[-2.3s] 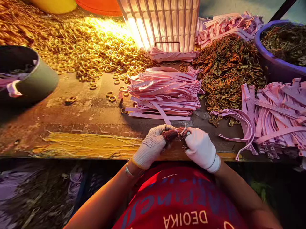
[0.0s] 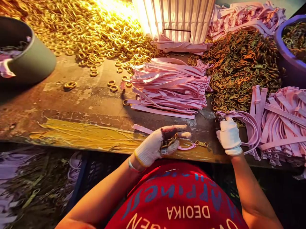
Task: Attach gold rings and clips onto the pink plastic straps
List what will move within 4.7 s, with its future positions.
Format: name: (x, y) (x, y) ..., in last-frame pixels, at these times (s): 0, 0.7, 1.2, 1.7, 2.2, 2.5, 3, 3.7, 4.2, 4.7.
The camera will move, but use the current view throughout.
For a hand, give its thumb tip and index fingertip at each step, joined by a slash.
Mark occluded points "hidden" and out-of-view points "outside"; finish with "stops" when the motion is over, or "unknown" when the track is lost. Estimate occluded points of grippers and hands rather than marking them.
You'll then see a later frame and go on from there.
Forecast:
pink plastic strap: (163, 113) (163, 113) (163, 113) (163, 113) (159, 112) (160, 115) (154, 124) (153, 127) (156, 127) (152, 126)
handful of gold rings: hidden (192, 128) (188, 132) (192, 134) (208, 125) (201, 129) (192, 132) (189, 130) (195, 134) (196, 131)
left hand: (177, 128)/(186, 127) (183, 135)/(189, 130) (181, 135)/(181, 135) (185, 131)/(184, 135) (190, 121)/(189, 120) (188, 126)/(188, 127) (183, 130)/(186, 132) (180, 134)/(184, 136) (183, 129)/(181, 133) (183, 130)/(189, 127)
right hand: (222, 130)/(221, 127) (187, 130)/(190, 124) (185, 134)/(182, 130) (190, 138)/(191, 146) (206, 130)/(203, 125) (200, 135)/(195, 129) (197, 138)/(193, 138) (190, 138)/(188, 133) (197, 138)/(196, 133) (222, 145)/(216, 145)

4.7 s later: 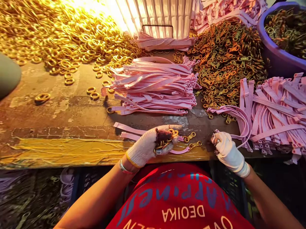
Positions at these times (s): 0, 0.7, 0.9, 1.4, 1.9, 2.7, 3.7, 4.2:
pink plastic strap: hidden hidden hidden hidden hidden (152, 110) (144, 122) (147, 126)
handful of gold clips: (164, 144) (166, 142) (165, 145) (154, 140) (167, 145) hidden hidden hidden
handful of gold rings: (188, 131) (188, 125) (185, 129) (195, 121) (187, 133) hidden (183, 127) (182, 133)
left hand: (173, 133)/(180, 128) (176, 127)/(175, 137) (175, 129)/(176, 134) (163, 128)/(168, 129) (177, 134)/(174, 137) (177, 129)/(177, 129) (178, 127)/(176, 133) (170, 140)/(177, 142)
right hand: (216, 142)/(209, 142) (180, 130)/(184, 122) (179, 135)/(181, 123) (186, 127)/(189, 120) (186, 137)/(181, 126) (182, 140)/(185, 144) (190, 136)/(183, 131) (186, 134)/(184, 133)

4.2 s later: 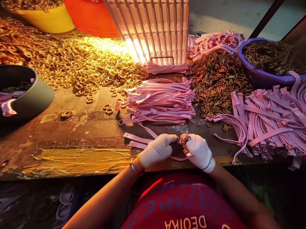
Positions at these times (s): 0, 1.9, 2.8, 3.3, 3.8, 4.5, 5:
pink plastic strap: (153, 134) (147, 134) stops
bunch of curved pink straps: (239, 125) outside hidden hidden hidden hidden hidden
handful of gold clips: hidden (161, 140) (171, 137) (169, 144) (168, 149) (180, 145) hidden
handful of gold rings: (184, 140) hidden hidden hidden hidden hidden (201, 127)
left hand: (174, 146)/(179, 148) (169, 132)/(172, 129) (179, 130)/(178, 124) (176, 131)/(181, 131) (181, 134)/(177, 145) (187, 133)/(184, 141) (181, 121)/(181, 120)
right hand: (188, 141)/(185, 141) outside (200, 123)/(195, 117) (182, 132)/(180, 121) (182, 139)/(176, 129) (192, 141)/(193, 144) (200, 130)/(203, 136)

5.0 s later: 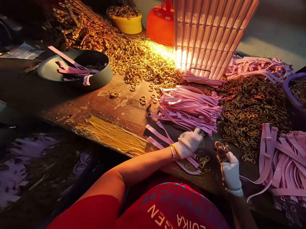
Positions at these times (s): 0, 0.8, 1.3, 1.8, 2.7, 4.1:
pink plastic strap: (161, 147) (161, 147) (161, 147) (161, 147) (161, 147) (167, 163)
pink plastic strap: (182, 126) (172, 130) (167, 130) (171, 141) (169, 136) (169, 136)
handful of gold rings: (220, 148) (198, 148) (196, 148) (200, 156) hidden hidden
left hand: (200, 134)/(200, 132) (193, 148)/(193, 152) (190, 152)/(189, 156) (171, 138)/(173, 136) (180, 170)/(183, 167) (168, 164)/(170, 174)
right hand: (219, 151)/(219, 158) (203, 151)/(202, 152) (200, 158)/(197, 155) (201, 158)/(202, 157) (224, 157)/(217, 149) (185, 164)/(186, 166)

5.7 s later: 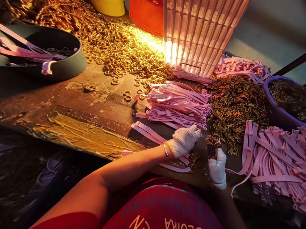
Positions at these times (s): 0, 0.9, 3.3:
pink plastic strap: (174, 126) (166, 137) hidden
handful of gold rings: (211, 141) (185, 152) hidden
left hand: (198, 135)/(199, 134) (183, 162)/(180, 164) (156, 113)/(159, 119)
right hand: (208, 147)/(206, 139) (189, 157)/(184, 154) (199, 139)/(197, 138)

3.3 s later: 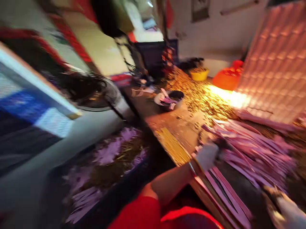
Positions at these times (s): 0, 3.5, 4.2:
left hand: (228, 142)/(229, 148) (240, 189)/(240, 192) (257, 198)/(254, 200)
right hand: (271, 198)/(268, 195) (244, 175)/(243, 169) (261, 194)/(258, 186)

